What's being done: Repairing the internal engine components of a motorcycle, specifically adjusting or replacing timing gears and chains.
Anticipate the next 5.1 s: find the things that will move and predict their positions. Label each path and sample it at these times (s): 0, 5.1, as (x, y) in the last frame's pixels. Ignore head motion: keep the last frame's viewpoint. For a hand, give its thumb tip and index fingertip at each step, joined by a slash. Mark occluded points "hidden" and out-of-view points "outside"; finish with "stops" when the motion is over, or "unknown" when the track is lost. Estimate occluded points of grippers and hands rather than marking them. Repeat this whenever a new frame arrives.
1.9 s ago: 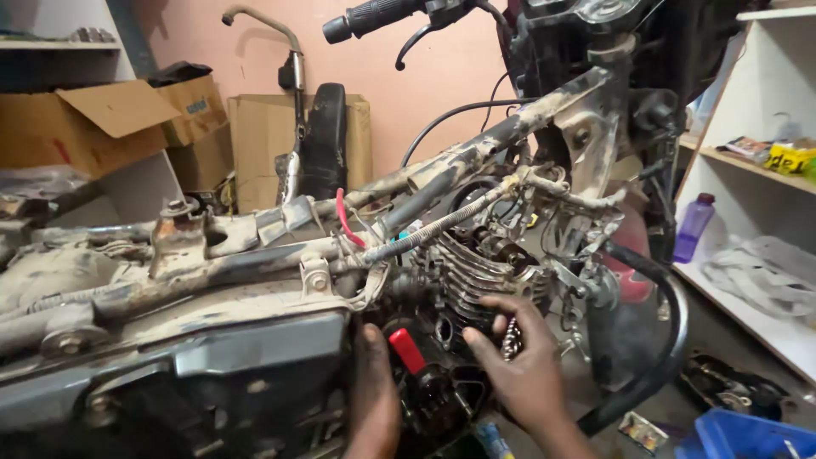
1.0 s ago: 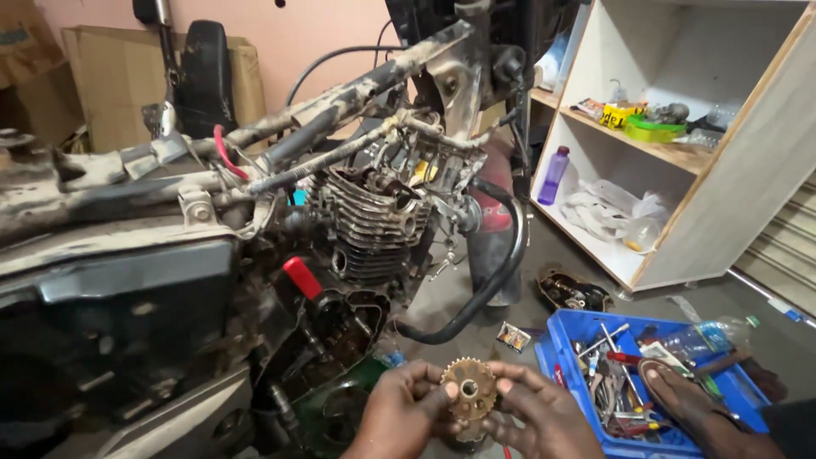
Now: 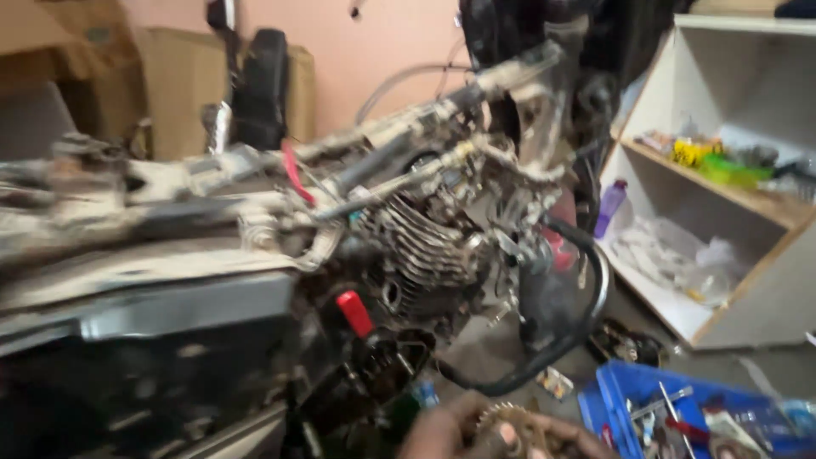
left hand: (509, 429)/(508, 420) (457, 381)/(451, 361)

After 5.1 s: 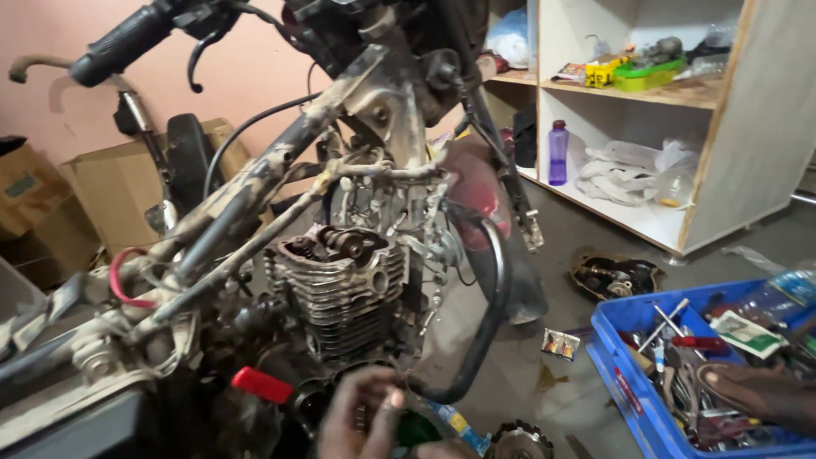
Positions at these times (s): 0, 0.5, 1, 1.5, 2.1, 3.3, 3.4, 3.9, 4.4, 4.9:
left hand: (398, 395)/(388, 377) (331, 286)/(323, 259) (332, 269)/(331, 259) (352, 243)/(372, 223) (360, 245)/(369, 249) (355, 250)/(369, 239) (349, 247)/(362, 241) (332, 241)/(346, 246) (329, 248)/(363, 247) (350, 238)/(356, 231)
right hand: outside (393, 319)/(384, 307) (350, 275)/(351, 262) (360, 263)/(361, 252) (362, 259)/(365, 251) (362, 260)/(363, 254) (362, 260)/(363, 255) (361, 263)/(359, 252) stops

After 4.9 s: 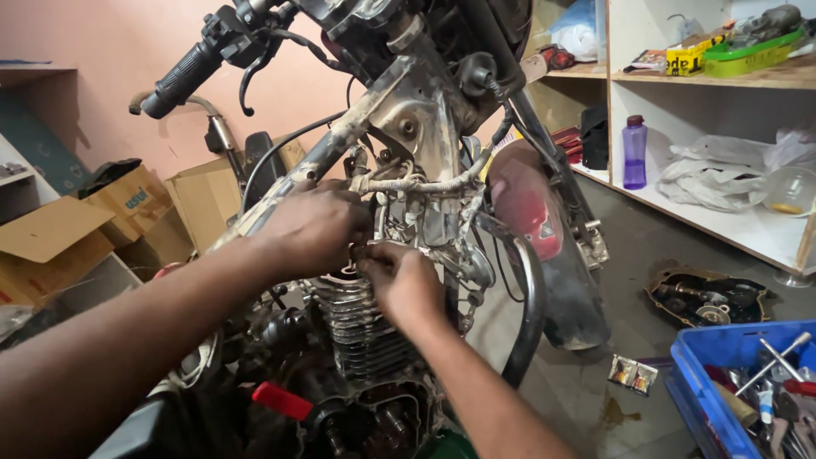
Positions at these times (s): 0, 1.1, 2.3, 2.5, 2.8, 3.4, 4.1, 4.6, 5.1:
left hand: (350, 244)/(357, 236) (343, 249)/(360, 235) (359, 240)/(350, 238) (369, 252)/(357, 230) (355, 242)/(360, 233) (358, 242)/(358, 234) (178, 172)/(189, 165) (279, 276)/(303, 211) (365, 267)/(367, 239)
right hand: (361, 263)/(362, 255) (365, 263)/(365, 252) (363, 262)/(362, 253) (366, 262)/(363, 253) (362, 264)/(364, 254) (361, 266)/(362, 254) (358, 266)/(362, 257) (367, 263)/(374, 248) (381, 261)/(381, 248)

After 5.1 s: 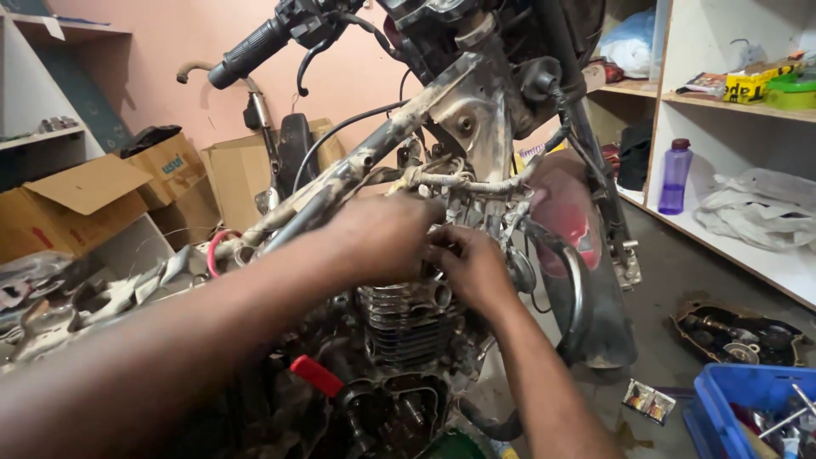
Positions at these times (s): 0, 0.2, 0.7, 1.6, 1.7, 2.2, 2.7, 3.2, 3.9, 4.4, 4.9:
bronze-colored toothed timing sprocket: hidden hidden hidden hidden hidden (386, 257) (389, 265) (464, 245) (450, 254) (451, 257) (402, 277)
left hand: (424, 256)/(427, 229) (423, 255)/(424, 231) (424, 257)/(421, 237) (424, 249)/(407, 247) (414, 255)/(403, 254) (425, 212)/(413, 249) (427, 219)/(423, 252) (411, 250)/(404, 257) (399, 244)/(398, 245) (397, 239)/(395, 235) (402, 238)/(394, 244)
right hand: (429, 253)/(430, 241) (443, 252)/(434, 236) (437, 250)/(432, 247) (434, 250)/(428, 231) (432, 250)/(427, 234) (359, 272)/(381, 254) (345, 280)/(397, 236) (429, 265)/(464, 221) (464, 263)/(460, 229) (457, 263)/(459, 248) (403, 294)/(414, 294)

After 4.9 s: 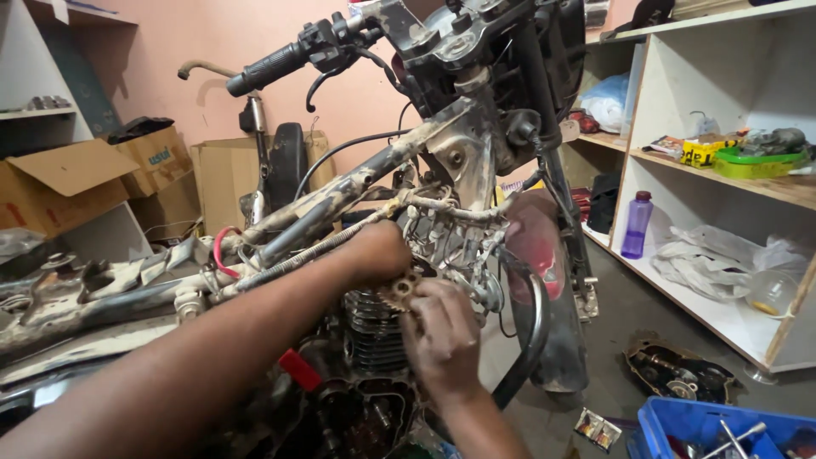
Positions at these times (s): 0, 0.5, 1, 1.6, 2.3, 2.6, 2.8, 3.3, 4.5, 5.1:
bronze-colored toothed timing sprocket: (403, 288) (387, 301) (461, 261) (434, 263) (426, 263) stops
left hand: (400, 253)/(392, 258) (404, 259)/(400, 256) (405, 256)/(401, 255) (414, 254)/(409, 252) (407, 250)/(405, 252) (405, 253)/(407, 257) (405, 255)/(409, 259) (410, 267)/(405, 259) (411, 263)/(407, 262) (416, 254)/(406, 252)
right hand: (402, 303)/(413, 304) (409, 287)/(413, 281) (460, 270)/(469, 255) (447, 265)/(454, 255) (441, 272)/(450, 264) (439, 271)/(449, 263) (438, 271)/(447, 262) (433, 270)/(439, 263) stops

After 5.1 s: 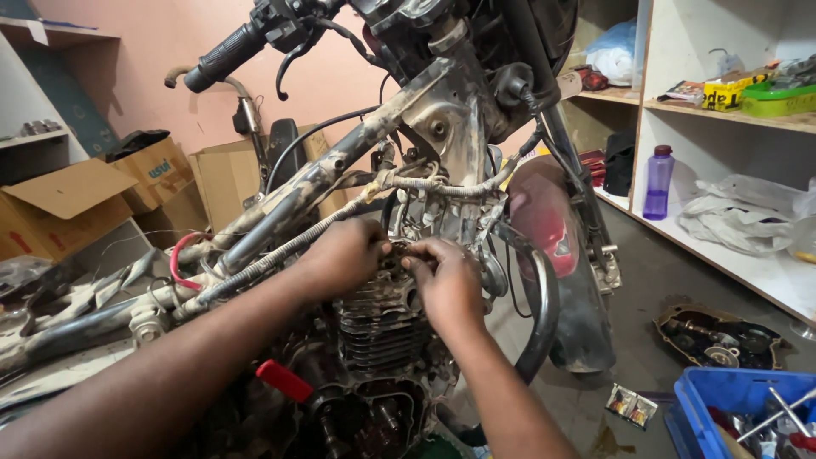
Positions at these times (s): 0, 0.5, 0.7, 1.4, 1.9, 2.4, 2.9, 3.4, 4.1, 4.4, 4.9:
left hand: (389, 247)/(381, 245) (384, 264)/(377, 251) (392, 264)/(382, 251) (389, 268)/(384, 257) (391, 268)/(384, 252) (387, 264)/(379, 255) (396, 260)/(382, 249) (389, 264)/(383, 255) (394, 257)/(384, 244) (398, 257)/(393, 251) (384, 266)/(389, 244)

